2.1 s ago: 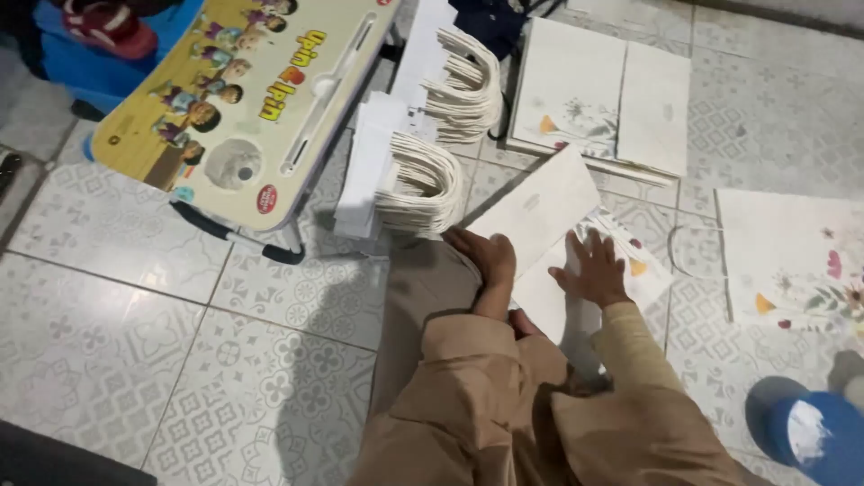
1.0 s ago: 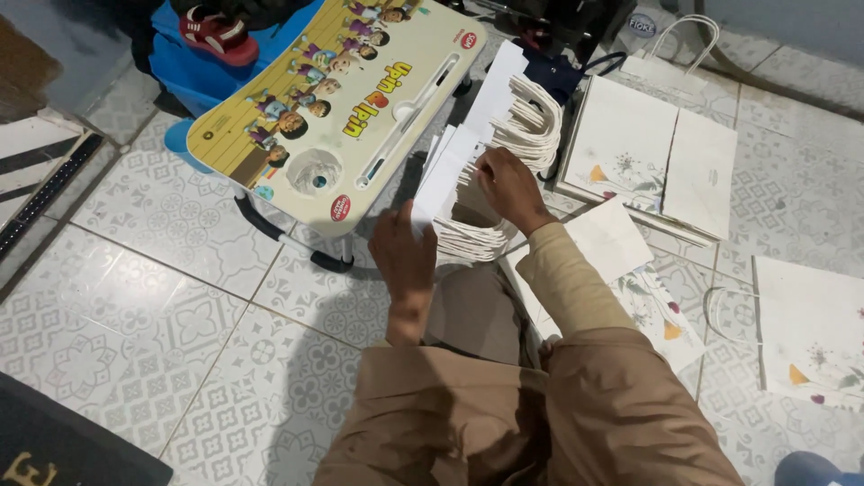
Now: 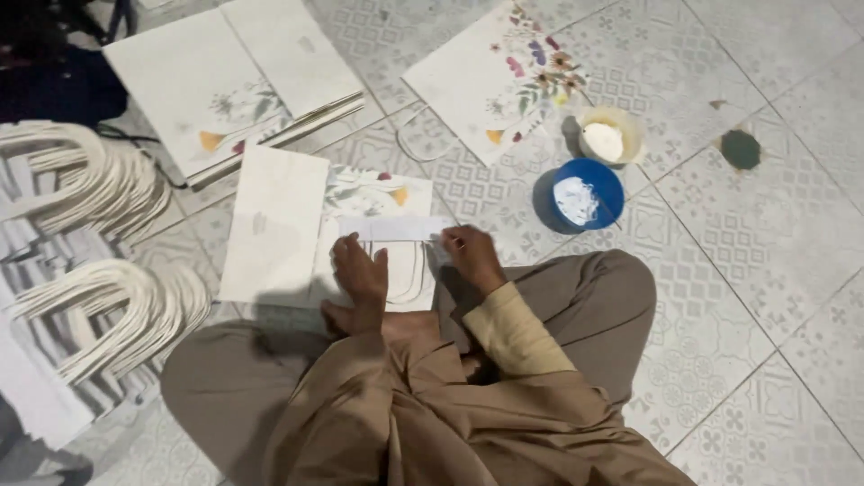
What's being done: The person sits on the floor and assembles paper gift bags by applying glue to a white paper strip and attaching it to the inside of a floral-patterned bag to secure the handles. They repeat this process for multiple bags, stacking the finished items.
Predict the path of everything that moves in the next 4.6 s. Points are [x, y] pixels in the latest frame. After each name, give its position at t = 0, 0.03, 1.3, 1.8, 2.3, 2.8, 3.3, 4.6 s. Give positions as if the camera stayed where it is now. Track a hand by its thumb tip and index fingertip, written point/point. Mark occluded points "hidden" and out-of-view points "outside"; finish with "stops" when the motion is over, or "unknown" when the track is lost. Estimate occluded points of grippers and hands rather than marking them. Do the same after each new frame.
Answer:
white paper strip with cord handle: [397, 228] [412, 231] [352, 225] [349, 248] [333, 256] [325, 259] [327, 260] [336, 256]
white paper strip with cord handle: [381, 231] [374, 233] [410, 229] stops
thin blue-tipped glue brush: hidden hidden [598, 208] [417, 237] [410, 224] [400, 225] [394, 229] [367, 257]
left hand: [383, 254]/[356, 235] [383, 255]/[358, 238] [395, 238]/[395, 232] [400, 254]/[393, 238] [385, 253]/[388, 234] [371, 253]/[380, 238] [373, 253]/[381, 237] [378, 254]/[386, 239]
right hand: [444, 240]/[443, 232] [471, 228]/[470, 220] [605, 212]/[598, 206] [431, 246]/[423, 236] [433, 238]/[415, 226] [427, 241]/[407, 227] [422, 247]/[401, 234] [403, 267]/[380, 260]

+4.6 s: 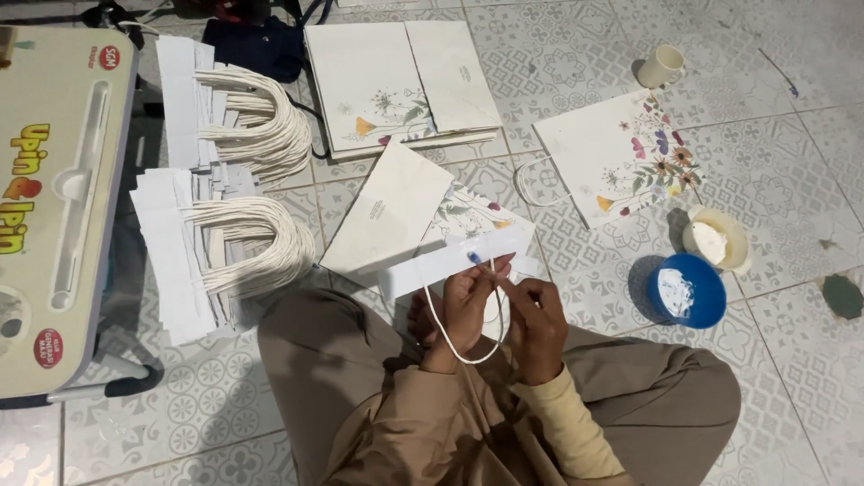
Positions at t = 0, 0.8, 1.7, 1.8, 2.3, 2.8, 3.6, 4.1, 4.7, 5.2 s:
white paper strip with cord handle: [456, 261] [456, 261] [461, 262] [454, 259] [457, 254] [479, 256] stops
thin blue-tipped glue brush: [490, 271] [492, 272] [498, 283] [551, 270] [667, 306] [592, 287] [547, 280] [545, 277] [492, 280] [480, 276]
left hand: [496, 271]/[505, 261] [501, 272]/[509, 259] [507, 275]/[515, 259] [501, 277]/[507, 261] [497, 283]/[502, 270] [520, 282]/[522, 271] [520, 282]/[527, 269] [521, 281]/[528, 267] [519, 283]/[531, 271] [516, 277]/[519, 250]
right hand: [519, 292]/[503, 278] [518, 293]/[500, 278] [525, 303]/[508, 289] [572, 291]/[563, 275] [677, 316]/[670, 305] [605, 302]/[601, 290] [567, 301]/[554, 284] [559, 301]/[552, 283] [518, 299]/[503, 287] [506, 296]/[492, 283]

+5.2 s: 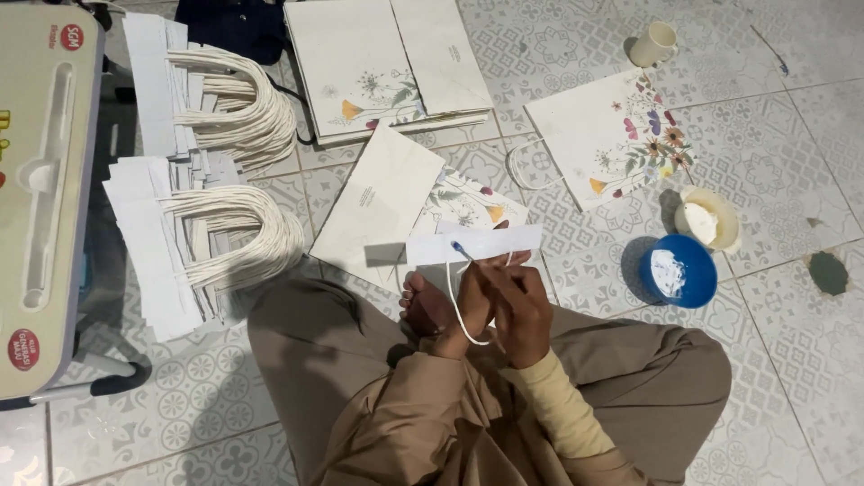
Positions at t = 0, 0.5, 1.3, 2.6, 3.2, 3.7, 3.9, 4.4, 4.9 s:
white paper strip with cord handle: [474, 244] [492, 227] [561, 237] [550, 189] [495, 210] [498, 211] [503, 211] stops
thin blue-tipped glue brush: [474, 261] [542, 253] [667, 282] [711, 270] [512, 235] [486, 235] [490, 236] [494, 235] [510, 235]
left hand: [510, 260]/[512, 233] [506, 268]/[496, 249] [476, 270]/[463, 242] [524, 210]/[523, 192] [467, 243]/[464, 239] [473, 247]/[479, 243] [477, 249]/[482, 245] [480, 250]/[486, 243] [480, 250]/[491, 242]
right hand: [500, 280]/[486, 267] [548, 273]/[541, 273] [677, 286]/[670, 284] [707, 288]/[712, 280] [534, 253]/[528, 236] [512, 257]/[501, 245] [513, 258]/[501, 246] [520, 256]/[507, 246] [532, 258]/[520, 245]

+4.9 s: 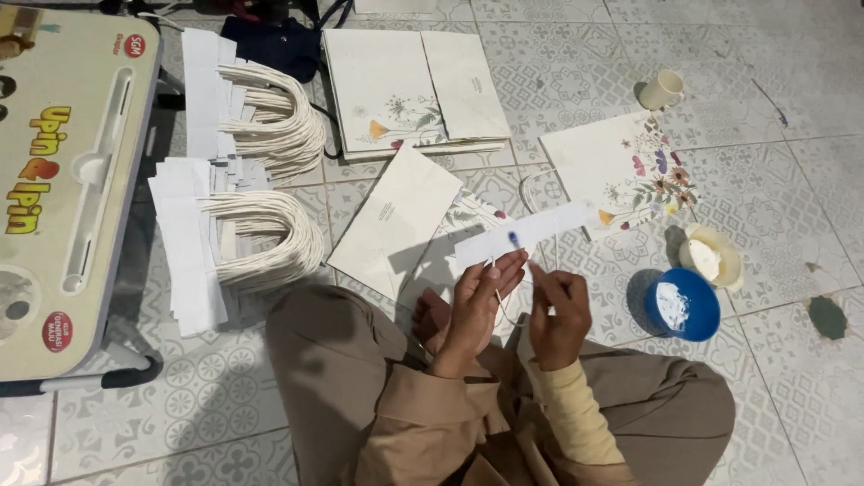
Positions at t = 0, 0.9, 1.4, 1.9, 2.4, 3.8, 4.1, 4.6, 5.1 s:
white paper strip with cord handle: [522, 234] [501, 234] [507, 237] [535, 248] [535, 244] [538, 245] [524, 231] [640, 249] [667, 277]
white paper strip with cord handle: [527, 262] [527, 262] [527, 262] [527, 262] [527, 262] [527, 262] [527, 262] [501, 259] [480, 248]
thin blue-tipped glue brush: [525, 255] [667, 270] [671, 318] [560, 267] [546, 265] [502, 273] [692, 316] [706, 317] [706, 317]
left hand: [496, 268]/[507, 260] [476, 266]/[479, 262] [484, 264]/[487, 261] [505, 277]/[508, 272] [508, 277]/[513, 270] [511, 277]/[524, 270] [495, 262]/[496, 261] [548, 280]/[538, 265] [504, 286]/[497, 247]
right hand: [546, 278]/[535, 265] [681, 285]/[678, 274] [682, 320]/[673, 318] [583, 279]/[575, 269] [567, 284]/[560, 272] [529, 291]/[515, 282] [716, 314]/[710, 298] [649, 292]/[631, 287] [661, 305]/[643, 305]

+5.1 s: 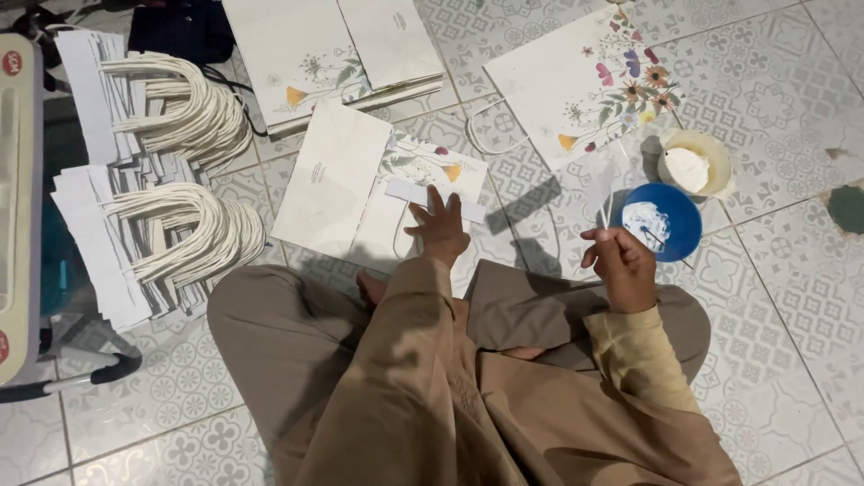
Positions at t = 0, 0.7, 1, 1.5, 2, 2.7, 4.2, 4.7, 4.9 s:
white paper strip with cord handle: [607, 200] [590, 205] [578, 211] [506, 250] [482, 240] [474, 233] [469, 237] stops
white paper strip with cord handle: [435, 201] [436, 199] [434, 198] [431, 188] [424, 187] [424, 187] [435, 190] stops
left hand: [464, 237]/[452, 197] [466, 256]/[460, 199] [458, 255]/[457, 201] [445, 224]/[447, 220] [447, 221]/[441, 229] [446, 222]/[441, 231] [453, 228]/[454, 232] stops
right hand: [602, 232]/[586, 235] [595, 238]/[578, 243] [587, 240]/[571, 243] [543, 272]/[540, 276] [520, 258]/[516, 260] [508, 247]/[502, 243] [476, 256]/[471, 252] stops

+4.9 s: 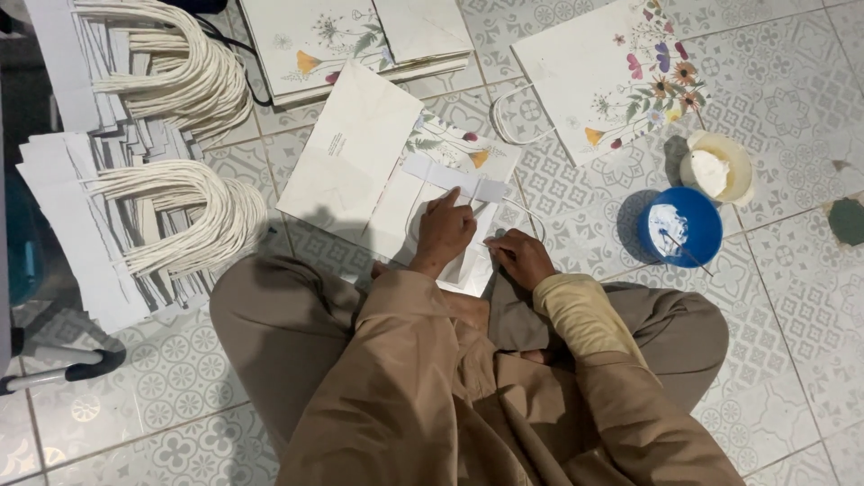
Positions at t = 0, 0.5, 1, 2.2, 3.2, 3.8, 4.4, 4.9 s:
white paper strip with cord handle: [482, 229] [484, 229] [496, 217] [514, 222] stops
white paper strip with cord handle: [454, 178] [452, 178] [444, 178] [454, 179] [398, 221] [496, 225] [534, 250] [499, 265]
thin blue-tipped glue brush: [684, 251] [684, 251] [684, 251] [684, 251] [684, 251] [684, 251] [684, 251] [682, 231]
left hand: [472, 219]/[470, 224] [474, 225]/[470, 208] [489, 216]/[489, 199] [440, 202]/[421, 176] [440, 246]/[452, 245] [517, 275]/[526, 279] [516, 296]/[531, 314] [491, 271]/[493, 244]
right hand: [492, 249]/[486, 243] [492, 249]/[485, 245] [491, 253]/[486, 250] [483, 153]/[498, 142] [440, 281]/[455, 274] [475, 301]/[498, 309] [540, 270]/[539, 267] [669, 235]/[676, 230]

